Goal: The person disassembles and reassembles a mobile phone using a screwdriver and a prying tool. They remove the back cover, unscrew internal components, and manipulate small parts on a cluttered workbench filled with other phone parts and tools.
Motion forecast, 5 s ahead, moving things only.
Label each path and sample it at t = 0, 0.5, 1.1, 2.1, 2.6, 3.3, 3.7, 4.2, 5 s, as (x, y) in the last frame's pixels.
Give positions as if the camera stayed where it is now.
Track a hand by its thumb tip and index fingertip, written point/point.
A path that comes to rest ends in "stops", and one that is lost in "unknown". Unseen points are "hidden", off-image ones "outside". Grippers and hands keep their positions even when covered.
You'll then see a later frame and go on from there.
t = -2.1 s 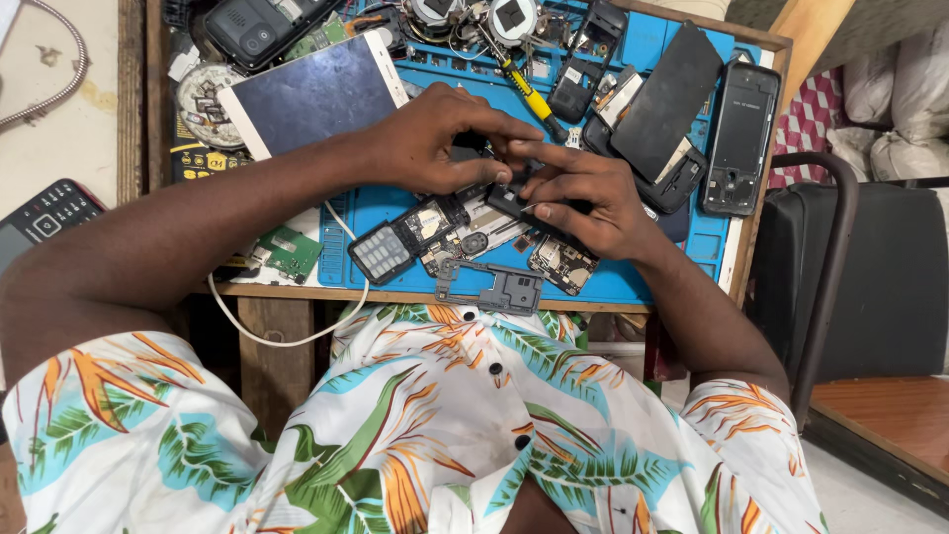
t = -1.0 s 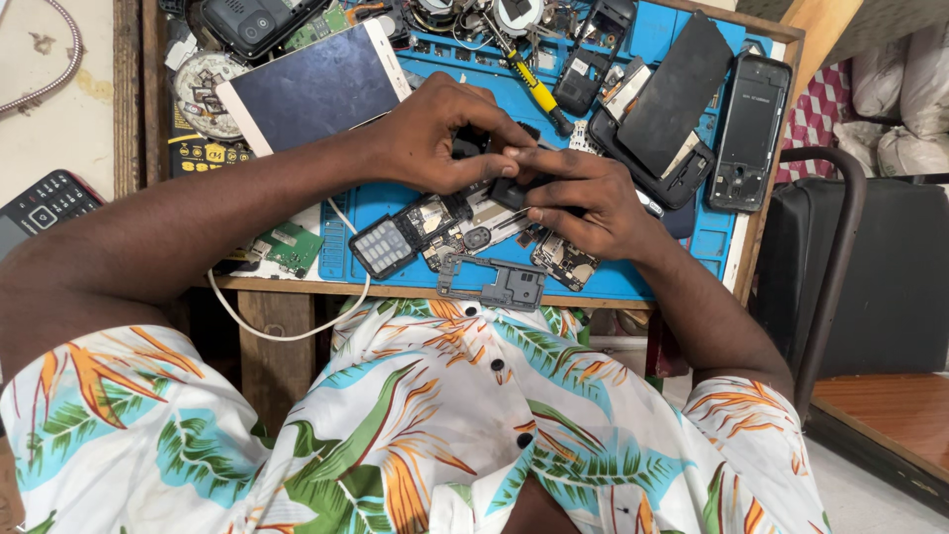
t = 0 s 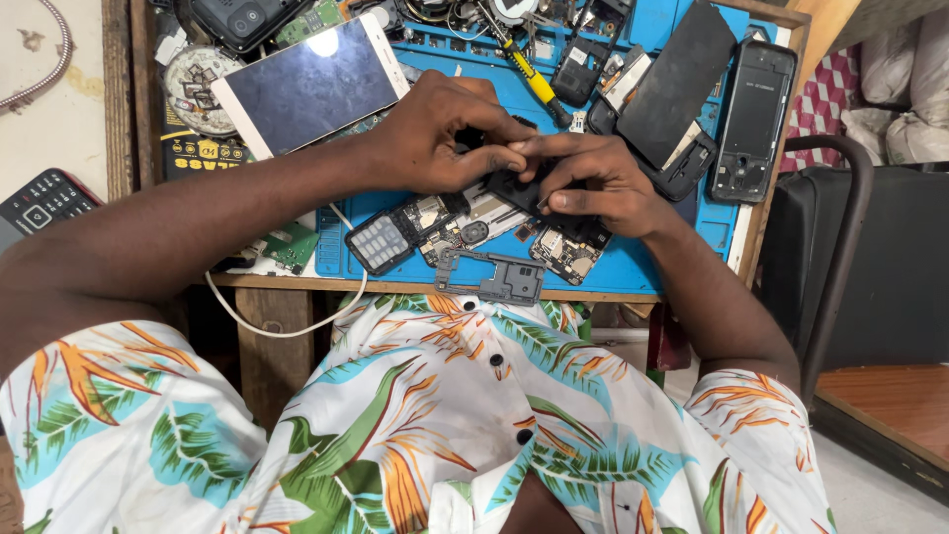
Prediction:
black phone housing frame: (543, 202) (547, 198) (544, 202) (546, 179) (535, 176) (533, 175) (532, 176) (533, 166) (524, 157)
left hand: (513, 165)/(530, 140) (470, 127)/(533, 116) (517, 178)/(516, 157) (508, 184)/(522, 105) (506, 205)/(516, 107) (499, 205)/(506, 117) (502, 207)/(506, 119) (510, 193)/(513, 110) (491, 187)/(513, 108)
right hand: (559, 203)/(547, 208) (566, 195)/(554, 196) (539, 173)/(543, 163) (529, 161)/(530, 147) (521, 175)/(518, 161) (524, 185)/(517, 172) (521, 196)/(517, 184) (534, 196)/(512, 179) (527, 190)/(501, 171)

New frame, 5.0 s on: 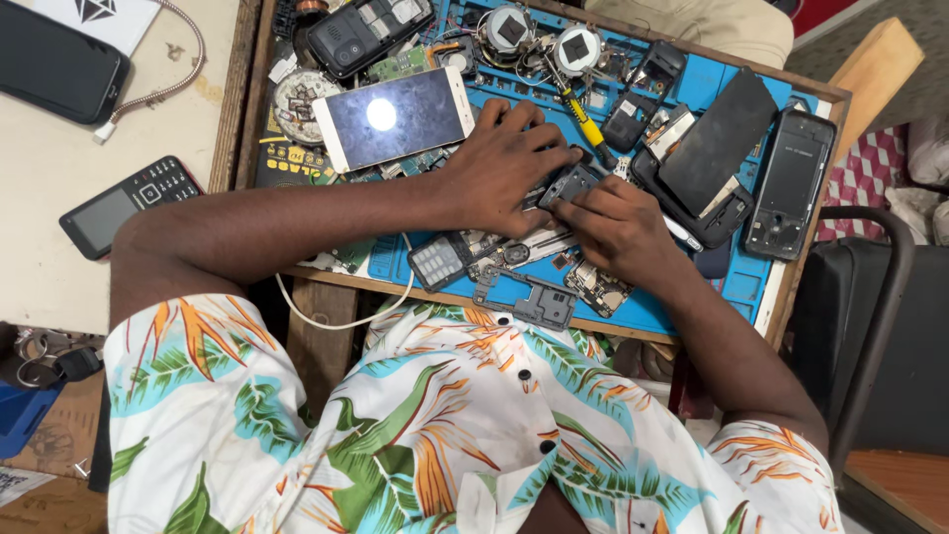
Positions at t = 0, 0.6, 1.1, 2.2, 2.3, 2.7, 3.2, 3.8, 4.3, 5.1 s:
black phone housing frame: (578, 196) (580, 193) (579, 196) (577, 198) (578, 200) (580, 195) (580, 197) (580, 195) (581, 199) (589, 225)
right hand: (577, 226)/(556, 206) (574, 232)/(550, 207) (571, 234)/(547, 207) (579, 220)/(561, 198) (579, 221)/(562, 199) (580, 233)/(555, 206) (584, 231)/(563, 209) (584, 230)/(563, 210) (588, 226)/(567, 215) (580, 208)/(578, 196)

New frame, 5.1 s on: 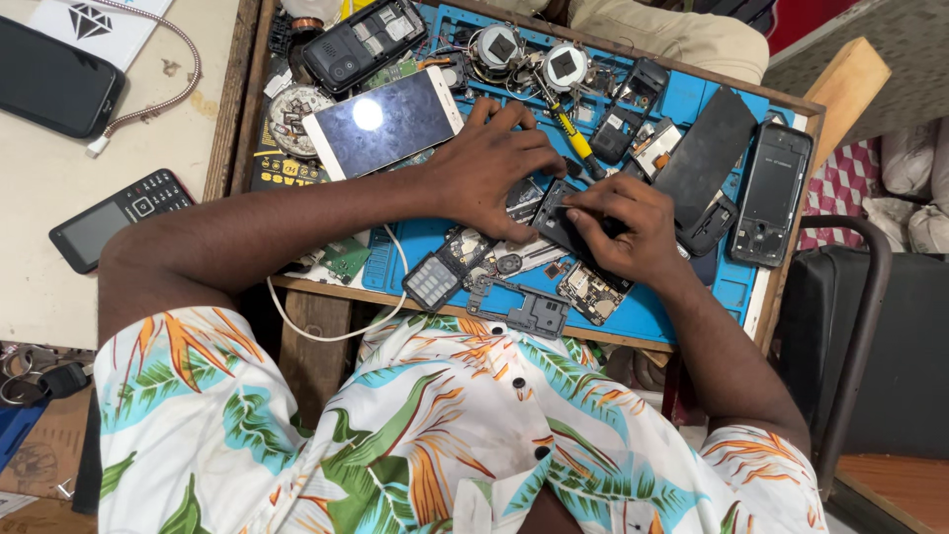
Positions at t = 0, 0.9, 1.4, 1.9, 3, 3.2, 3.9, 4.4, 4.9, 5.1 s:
black phone housing frame: (578, 227) (575, 230) (572, 231) (573, 228) (590, 210) (593, 207) (566, 219) (561, 215) stops
left hand: (526, 238)/(552, 170) (526, 253)/(550, 177) (525, 251)/(546, 182) (530, 250)/(549, 182) (539, 255)/(539, 189) (540, 252)/(542, 187) (538, 256)/(554, 181) (526, 246)/(545, 186) (521, 245)/(539, 183) (518, 245)/(538, 183)
right hand: (570, 211)/(567, 199) (572, 219)/(575, 207) (567, 220)/(572, 210) (566, 240)/(562, 227) (567, 217)/(577, 217) (570, 223)/(574, 216) (567, 229)/(556, 220) (565, 245)/(544, 224) stops

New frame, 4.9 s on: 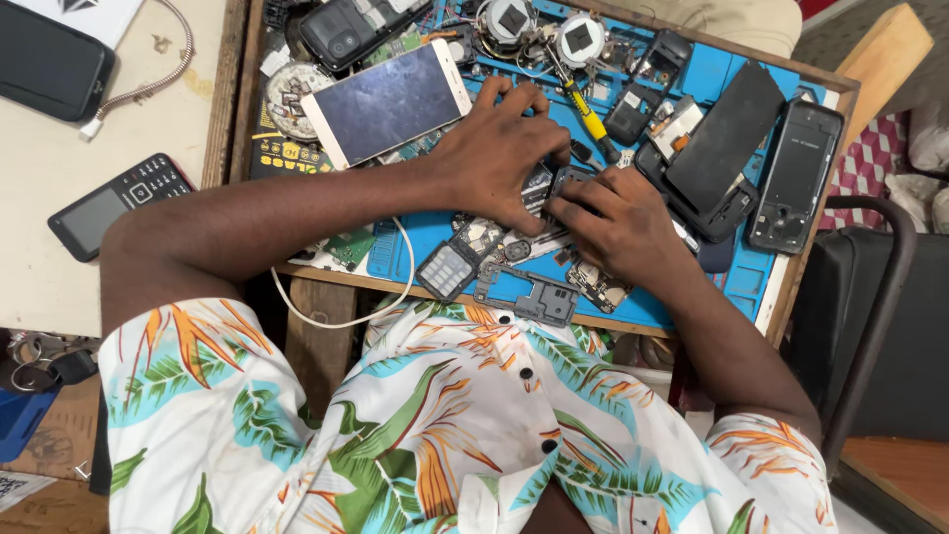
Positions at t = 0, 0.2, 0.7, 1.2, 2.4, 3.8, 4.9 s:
left hand: (529, 228)/(549, 162) (526, 227)/(549, 162) (537, 231)/(547, 161) (543, 235)/(552, 161) stops
right hand: (575, 229)/(553, 206) (567, 229)/(553, 205) (574, 208)/(572, 193) (574, 208)/(569, 192) (582, 220)/(579, 208) (586, 231)/(577, 222) (582, 222)/(578, 211)

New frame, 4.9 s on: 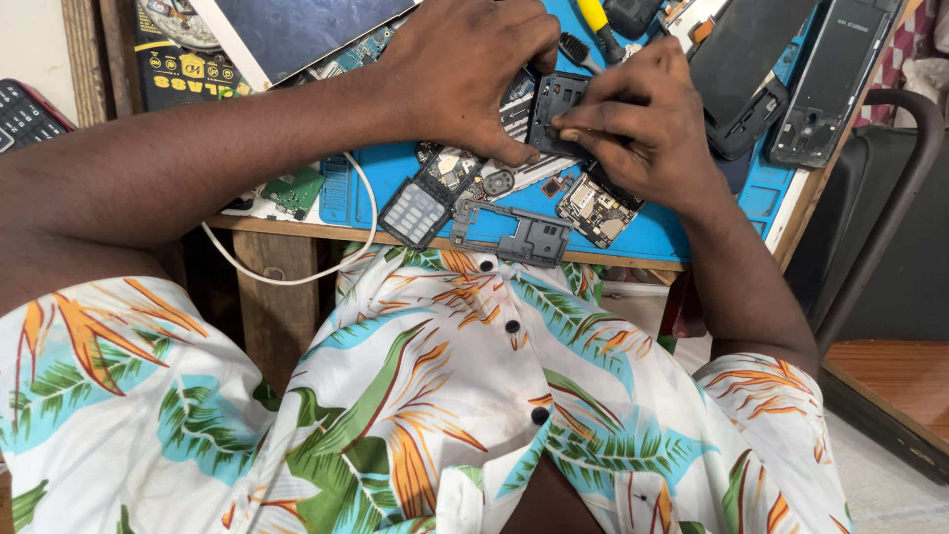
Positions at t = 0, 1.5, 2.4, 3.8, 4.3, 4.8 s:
black phone housing frame: (572, 117) (570, 114) (569, 116) (587, 112) stops
left hand: (527, 156)/(532, 63) (521, 152)/(532, 62) (520, 156)/(536, 62) (537, 104)/(534, 76) (541, 87)/(550, 58) (544, 125)/(551, 91)
right hand: (570, 136)/(566, 121) (563, 135)/(559, 123) (562, 144)/(563, 130) (579, 104)/(586, 90) (606, 83)/(617, 70) (585, 91)/(598, 80)

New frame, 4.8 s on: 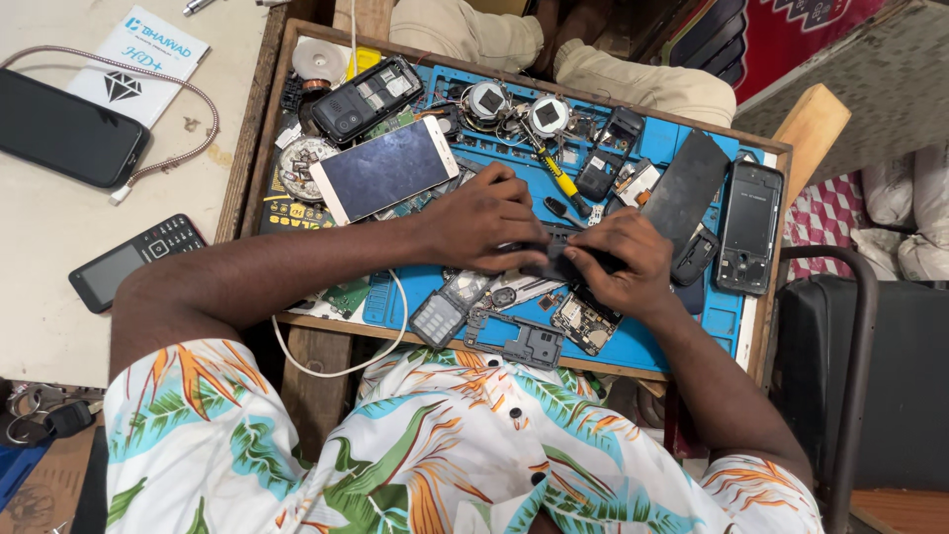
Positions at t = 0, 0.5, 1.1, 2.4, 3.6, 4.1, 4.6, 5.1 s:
left hand: (538, 266)/(541, 245) (536, 261)/(535, 246) (538, 265)/(533, 242) (508, 315)/(531, 225) (526, 285)/(531, 230) stops
right hand: (564, 245)/(571, 237) (552, 261)/(557, 245) (546, 306)/(542, 296) (582, 257)/(584, 248) unknown

